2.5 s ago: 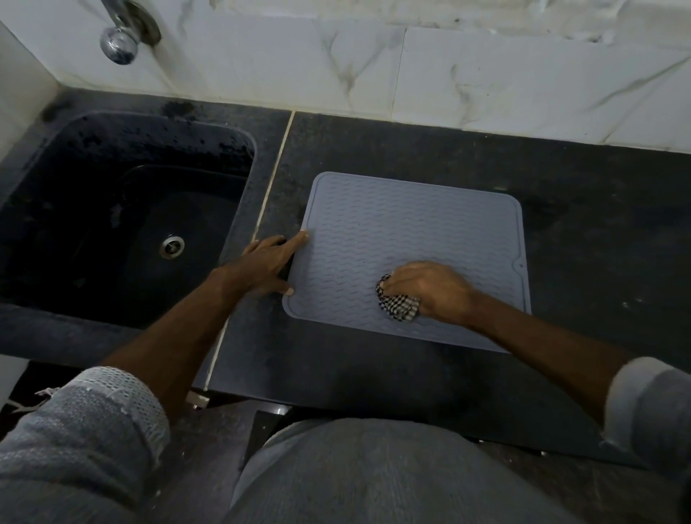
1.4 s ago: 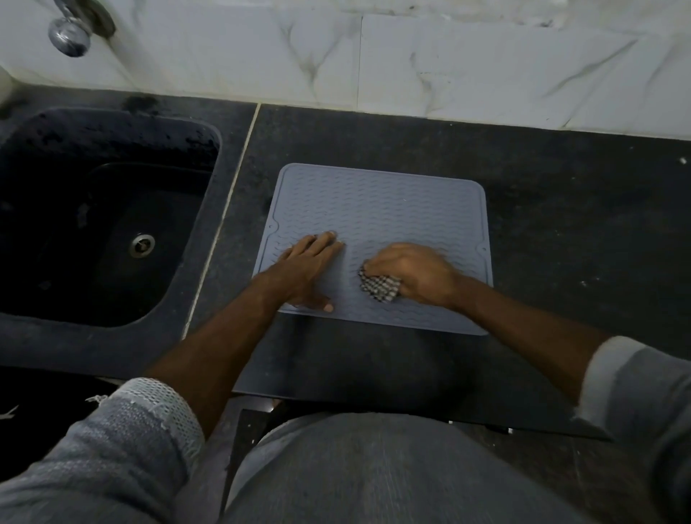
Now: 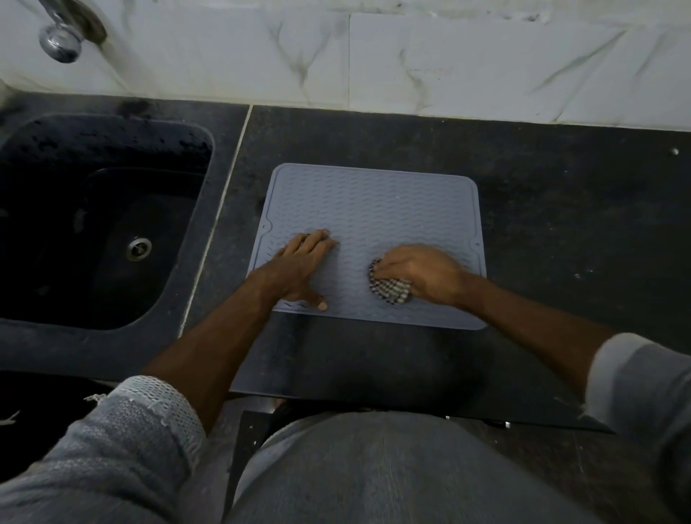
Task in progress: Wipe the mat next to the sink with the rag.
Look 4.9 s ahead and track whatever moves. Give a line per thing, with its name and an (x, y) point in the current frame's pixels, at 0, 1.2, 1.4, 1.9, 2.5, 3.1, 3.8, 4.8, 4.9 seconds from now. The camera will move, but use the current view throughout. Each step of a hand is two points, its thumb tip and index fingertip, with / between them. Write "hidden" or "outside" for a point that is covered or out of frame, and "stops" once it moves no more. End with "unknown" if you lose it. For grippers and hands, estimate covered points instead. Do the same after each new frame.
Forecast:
black and white checkered rag: (390, 283) (432, 284) (430, 283) (401, 276) (407, 284) (419, 292) (469, 290) (444, 315) (472, 317)
left hand: (325, 307)/(332, 237) (325, 308)/(331, 237) (329, 304)/(331, 236) (360, 304)/(362, 239) stops
right hand: (394, 287)/(377, 270) (436, 291)/(419, 274) (434, 293)/(419, 274) (407, 280)/(390, 266) (413, 292)/(397, 273) (425, 300)/(409, 283) (469, 298)/(458, 284) (450, 319)/(431, 306) (479, 323)/(457, 308)

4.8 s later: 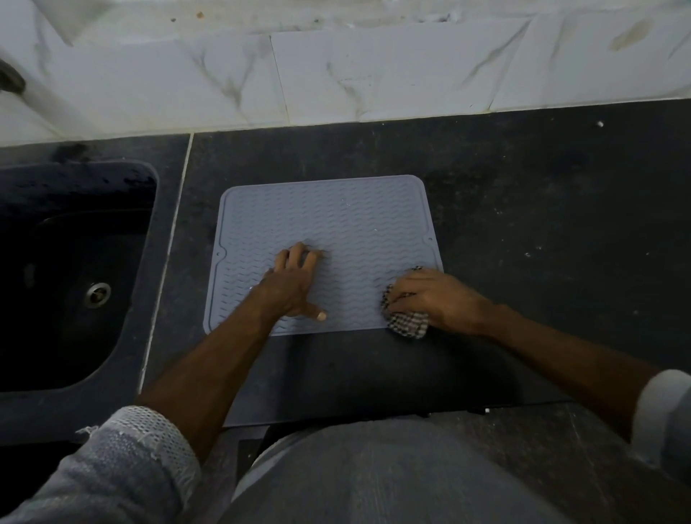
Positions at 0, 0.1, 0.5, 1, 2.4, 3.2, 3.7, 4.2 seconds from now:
black and white checkered rag: (406, 313) (433, 311) (372, 318) (352, 324) (335, 320) (341, 324) (300, 332) (306, 326)
left hand: (323, 318)/(318, 251) (323, 319)/(318, 251) (322, 318)/(317, 251) (323, 318)/(317, 251) (271, 320)/(271, 250) (267, 327)/(270, 256) (266, 329)/(268, 257) (213, 329)/(226, 261)
right hand: (412, 316)/(392, 307) (441, 316)/(418, 304) (378, 319)/(358, 311) (357, 326)/(337, 317) (340, 317)/(322, 307) (344, 323)/(326, 317) (299, 328)/(284, 323) (309, 320)/(291, 316)

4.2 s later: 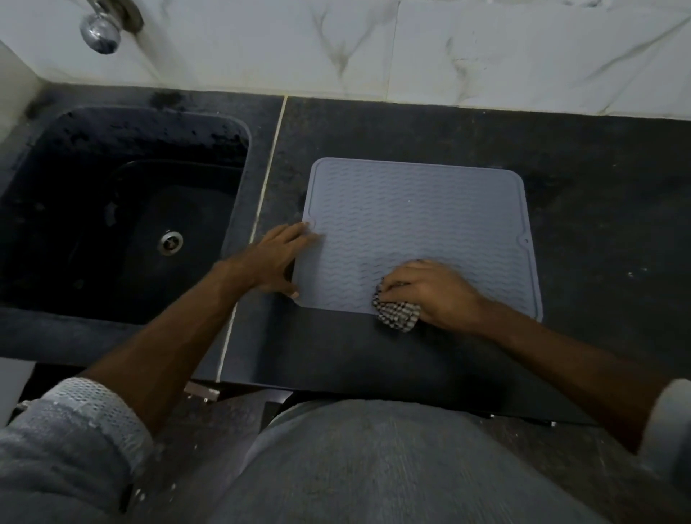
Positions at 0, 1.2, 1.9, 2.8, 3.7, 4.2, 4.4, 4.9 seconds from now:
black and white checkered rag: (396, 309) (378, 311) (500, 239) (500, 212) (495, 215) (512, 256) (500, 234) (512, 306)
left hand: (296, 295)/(316, 231) (292, 297)/(314, 233) (399, 251)/(406, 193) (455, 242)/(474, 177) stops
right hand: (401, 303)/(382, 297) (388, 313)/(367, 303) (498, 246)/(492, 227) (499, 218)/(500, 201) (502, 217)/(500, 205) (517, 258)/(513, 239) (505, 239)/(506, 225) (524, 322)/(517, 297)

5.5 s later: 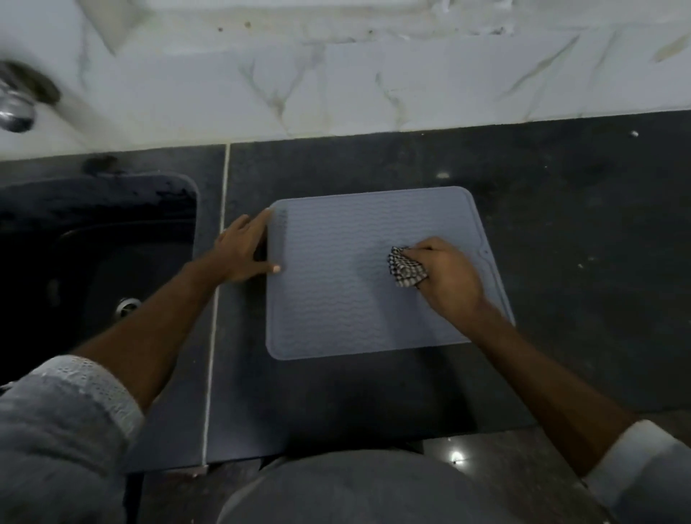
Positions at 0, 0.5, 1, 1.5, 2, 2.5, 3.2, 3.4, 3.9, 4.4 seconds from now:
black and white checkered rag: (407, 267) (282, 213) (282, 244) (280, 231) (281, 266) (289, 278) (279, 297) (283, 339) (287, 357) (301, 313)
left hand: (286, 269)/(267, 208) (281, 288)/(264, 212) (280, 285)/(253, 207) (280, 286)/(253, 209) (280, 287)/(261, 214) (274, 269)/(273, 231) (275, 271)/(275, 233) (275, 271)/(275, 232) (274, 270)/(274, 230) (257, 283)/(229, 239)
right hand: (412, 275)/(405, 252) (287, 219)/(280, 208) (287, 238)/(282, 232) (281, 236)/(279, 222) (282, 273)/(275, 255) (280, 287)/(280, 269) (280, 304)/(271, 285) (291, 350)/(277, 326) (302, 368)/(279, 347) (308, 319)/(290, 296)

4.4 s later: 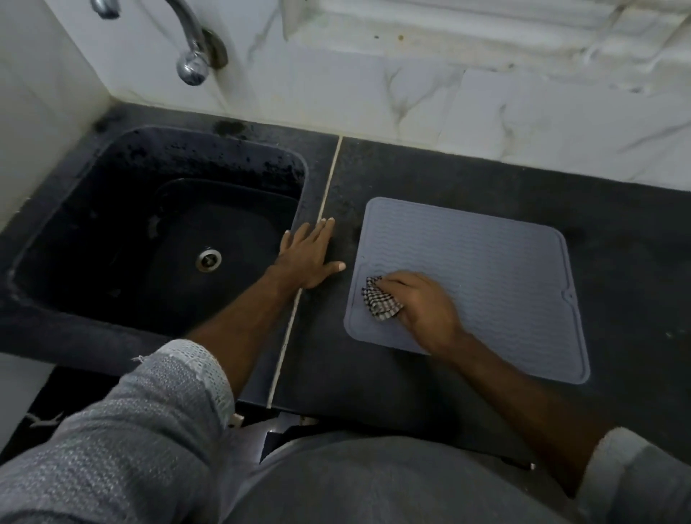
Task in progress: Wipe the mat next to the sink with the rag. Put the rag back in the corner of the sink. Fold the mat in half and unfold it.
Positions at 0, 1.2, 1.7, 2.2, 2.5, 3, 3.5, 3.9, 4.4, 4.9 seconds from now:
black and white checkered rag: (381, 299) (164, 178) (145, 155) (108, 117) (112, 130) (122, 116) stops
left hand: (345, 262)/(330, 217) (86, 209)/(35, 167) (76, 173)/(37, 133) (89, 159)/(56, 116) (95, 161)/(65, 120) (129, 187)/(93, 149) (299, 228)/(276, 185) (406, 265)/(385, 229) (368, 262)/(353, 262) (368, 256)/(357, 265)
right hand: (390, 306)/(379, 280) (177, 173)/(139, 159) (145, 133)/(122, 133) (106, 107)/(90, 95) (108, 126)/(99, 108) (152, 141)/(128, 116) (312, 200)/(310, 176) (467, 255)/(468, 239) (576, 300)/(581, 297) (573, 306)/(573, 296)

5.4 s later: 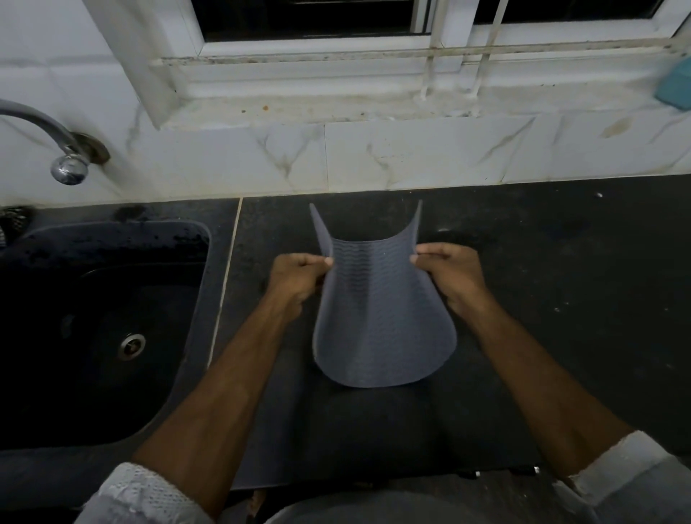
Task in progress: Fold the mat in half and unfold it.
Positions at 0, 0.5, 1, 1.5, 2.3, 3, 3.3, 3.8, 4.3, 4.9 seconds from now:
gray silicone drying mat: (378, 308) (376, 298) (376, 300) (377, 299) (412, 273) (296, 274) (292, 294) (292, 285) (288, 318) (286, 310)
left hand: (332, 263)/(332, 267) (368, 252)/(366, 257) (367, 253)/(367, 256) (374, 256)/(372, 260) (352, 209)/(370, 179) (239, 239)/(239, 235) (235, 265)/(244, 263) (242, 295)/(248, 295) (261, 433)/(269, 378) (290, 393)/(269, 334)
right hand: (411, 260)/(414, 251) (370, 256)/(373, 246) (370, 256)/(375, 248) (370, 264)/(375, 252) (402, 227)/(400, 214) (290, 233)/(277, 230) (283, 257)/(270, 258) (287, 265)/(279, 263) (323, 300)/(333, 283) (317, 311)/(326, 279)

